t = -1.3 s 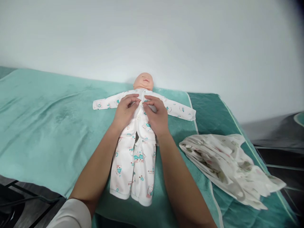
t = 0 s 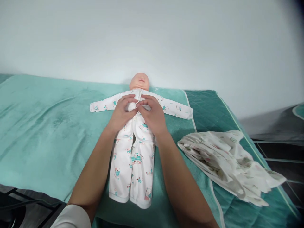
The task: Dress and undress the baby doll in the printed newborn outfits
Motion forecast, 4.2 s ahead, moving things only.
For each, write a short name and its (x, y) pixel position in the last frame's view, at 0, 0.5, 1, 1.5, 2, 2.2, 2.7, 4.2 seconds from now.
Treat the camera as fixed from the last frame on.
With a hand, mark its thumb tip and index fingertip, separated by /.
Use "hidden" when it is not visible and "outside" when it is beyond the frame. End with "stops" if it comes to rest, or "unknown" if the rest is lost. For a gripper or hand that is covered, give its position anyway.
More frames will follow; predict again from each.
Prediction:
left hand: (137, 110)/(139, 103) (136, 108)/(136, 105) (136, 108)/(136, 105) (135, 109)/(136, 108) (136, 119)/(135, 120) (136, 121)/(132, 123) stops
right hand: (138, 105)/(138, 106) (139, 105)/(137, 107) (140, 106)/(136, 107) (141, 107)/(137, 100) (137, 111)/(139, 117) (136, 115)/(137, 119) (139, 120)/(137, 120) (138, 121)/(137, 122)

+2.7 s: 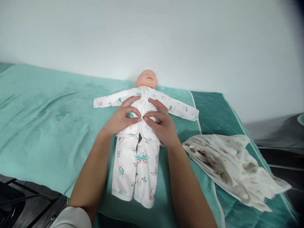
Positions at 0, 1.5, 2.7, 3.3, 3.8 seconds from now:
printed white baby shirt: (143, 112) (143, 113) (172, 115) (161, 106) (162, 108)
left hand: (142, 119)/(141, 120) (141, 119)/(139, 121) (97, 97)/(96, 102) (126, 93)/(127, 89) (118, 96)/(126, 90)

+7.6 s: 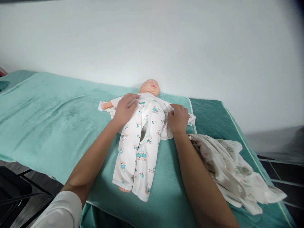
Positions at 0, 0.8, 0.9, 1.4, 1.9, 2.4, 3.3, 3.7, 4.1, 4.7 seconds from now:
baby doll: (146, 118) (143, 114) (139, 112) (140, 111) (132, 113) (129, 113) (137, 117) (136, 116) stops
printed white baby pants: (140, 146) (140, 146) (140, 146) (140, 146) (140, 146) (140, 146) (140, 146) (131, 144) (130, 148) (131, 150)
left hand: (134, 102)/(140, 97) (165, 108)/(166, 105) (164, 106)/(165, 104) (166, 110)/(167, 109) (156, 103)/(160, 101) (153, 102)/(158, 100) (133, 102)/(135, 98) (129, 106)/(127, 100) (129, 110)/(124, 110) (122, 111)/(122, 109)
right hand: (172, 112)/(170, 105) (177, 110)/(174, 107) (178, 110)/(175, 107) (177, 110)/(174, 108) (183, 110)/(178, 110) (181, 112)/(179, 105) (170, 119)/(165, 105) (149, 105)/(149, 100) (138, 108)/(144, 109) (144, 124)/(148, 127)

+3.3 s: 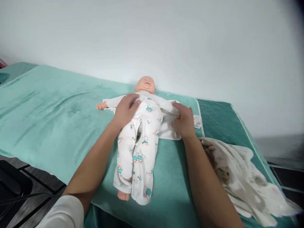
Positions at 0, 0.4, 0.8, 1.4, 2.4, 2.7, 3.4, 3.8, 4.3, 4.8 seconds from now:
printed white baby pants: (138, 149) (137, 145) (136, 150) (136, 151) (136, 157) (138, 152) (138, 155) (136, 157) (137, 165) (135, 169)
left hand: (140, 101)/(142, 97) (135, 105)/(133, 99) (134, 109)/(130, 109) (126, 110)/(127, 107) (124, 124)/(122, 124) (128, 117)/(127, 117) (129, 131)/(127, 135) (127, 133)/(126, 136) (130, 162)/(126, 154) (129, 160)/(122, 161)
right hand: (178, 120)/(173, 105) (156, 105)/(157, 99) (145, 108)/(151, 109) (151, 125)/(155, 128) (149, 132)/(153, 138) (154, 120)/(154, 124) (154, 126)/(155, 131) (144, 154)/(148, 146) (151, 151)/(152, 149) (139, 194)/(145, 166)

